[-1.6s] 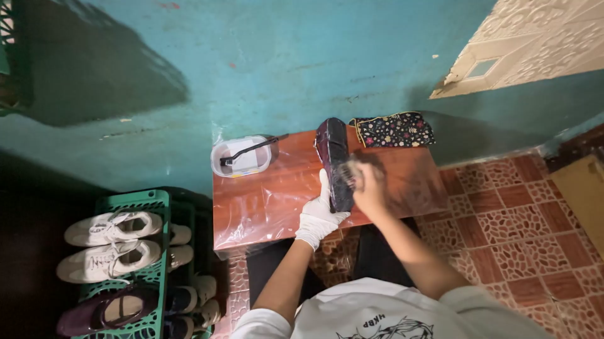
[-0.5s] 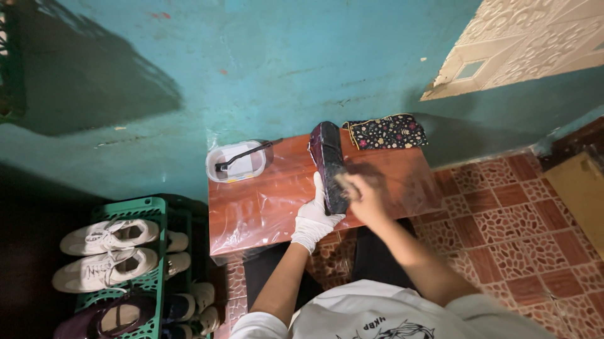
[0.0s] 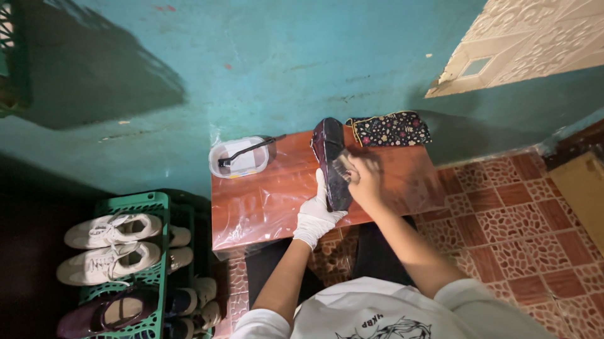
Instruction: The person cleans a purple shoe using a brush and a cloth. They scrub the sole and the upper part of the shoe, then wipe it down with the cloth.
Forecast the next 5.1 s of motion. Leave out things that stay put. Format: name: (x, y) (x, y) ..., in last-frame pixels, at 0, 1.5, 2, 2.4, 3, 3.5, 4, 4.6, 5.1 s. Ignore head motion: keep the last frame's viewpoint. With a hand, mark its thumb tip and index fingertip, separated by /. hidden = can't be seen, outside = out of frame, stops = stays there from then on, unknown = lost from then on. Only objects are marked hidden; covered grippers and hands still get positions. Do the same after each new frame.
wooden shoe brush: (344, 167) (359, 194) (349, 177) (356, 163) (398, 153) (382, 156) (389, 157) (343, 159) (345, 161)
right hand: (351, 170)/(348, 159) (366, 199)/(358, 192) (359, 183)/(353, 178) (360, 166)/(355, 157) (399, 148)/(409, 141) (382, 156)/(393, 134) (389, 156)/(398, 142) (338, 164)/(341, 152) (332, 160)/(338, 160)

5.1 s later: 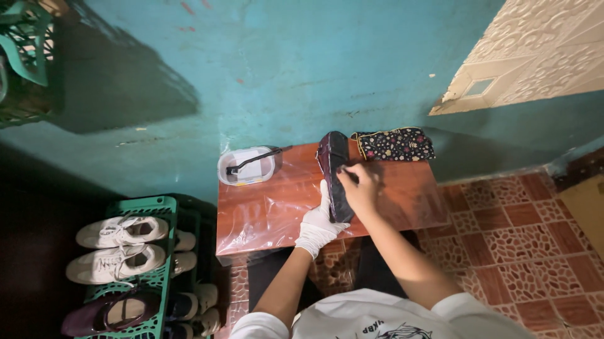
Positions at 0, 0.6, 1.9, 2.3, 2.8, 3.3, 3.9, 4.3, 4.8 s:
wooden shoe brush: (349, 174) (345, 173) (342, 156) (341, 158) (349, 156) (338, 157) (345, 155) (345, 154) (347, 176)
right hand: (337, 173)/(343, 173) (337, 172)/(341, 168) (338, 162)/(338, 151) (340, 165)/(337, 154) (356, 160)/(349, 151) (346, 161)/(334, 154) (352, 160)/(340, 150) (352, 157)/(339, 148) (356, 179)/(343, 168)

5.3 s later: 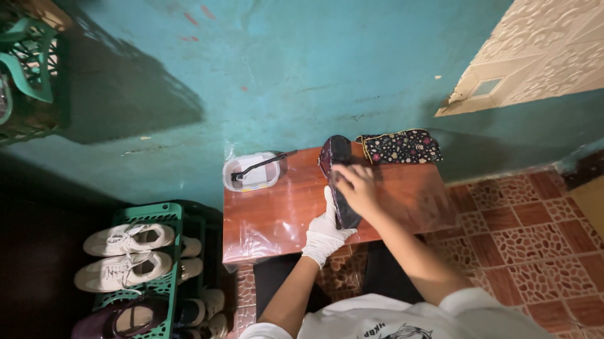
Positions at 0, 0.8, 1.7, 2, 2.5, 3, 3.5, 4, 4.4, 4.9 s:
wooden shoe brush: (342, 176) (353, 183) (354, 188) (355, 189) (343, 203) (359, 187) (348, 203) (356, 195) (340, 212) (357, 195)
right hand: (335, 180)/(331, 166) (344, 188)/(346, 177) (345, 195)/(348, 185) (346, 196)/(350, 187) (332, 209)/(335, 199) (351, 192)/(357, 182) (337, 210)/(342, 200) (345, 203)/(350, 190) (332, 222)/(336, 207) (349, 202)/(353, 191)

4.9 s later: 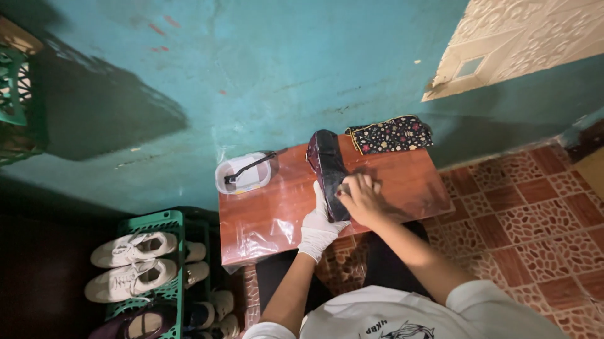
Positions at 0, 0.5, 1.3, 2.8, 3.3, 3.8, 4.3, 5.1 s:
wooden shoe brush: (348, 188) (338, 209) (340, 208) (345, 193) (348, 192) (330, 204) (341, 185) (342, 180)
right hand: (341, 196)/(344, 184) (333, 216)/(335, 205) (331, 215)/(334, 206) (336, 199)/(338, 189) (341, 197)/(343, 187) (321, 212)/(323, 199) (333, 192)/(337, 181) (334, 185)/(339, 174)

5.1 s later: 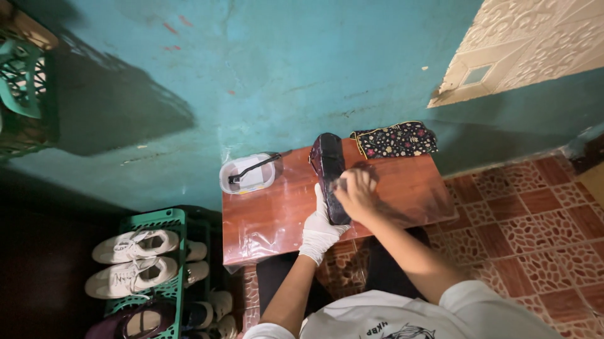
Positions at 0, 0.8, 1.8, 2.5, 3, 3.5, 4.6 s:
wooden shoe brush: (345, 183) (334, 170) (339, 170) (338, 163) (336, 174) (334, 184) (347, 193)
right hand: (337, 188)/(343, 177) (325, 178)/(331, 165) (329, 170)/(332, 162) (332, 164)/(335, 157) (326, 175)/(327, 170) (322, 184)/(322, 178) (338, 192)/(341, 186)

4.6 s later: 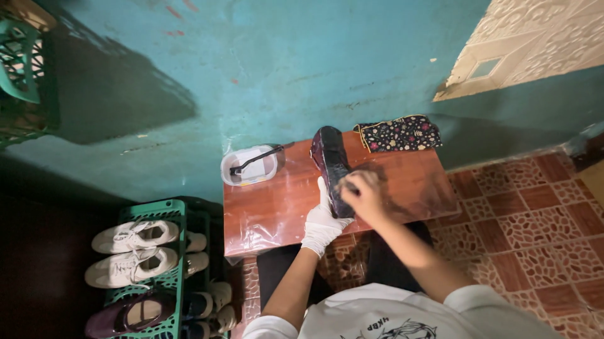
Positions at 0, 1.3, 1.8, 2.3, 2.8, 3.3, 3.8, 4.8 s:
wooden shoe brush: (349, 186) (359, 193) (349, 215) (349, 207) (357, 192) (348, 204) (352, 200) (343, 182)
left hand: (354, 223)/(320, 179) (351, 221)/(320, 177) (345, 221)/(319, 180) (342, 219)/(317, 180) (350, 220)/(319, 178) (344, 218)/(320, 179) (350, 221)/(319, 179) (350, 220)/(318, 180)
right hand: (341, 185)/(343, 179) (351, 197)/(355, 187) (341, 222)/(344, 214) (339, 210)/(342, 202) (350, 195)/(354, 188) (338, 209)/(341, 201) (347, 209)/(349, 194) (345, 186)/(340, 176)

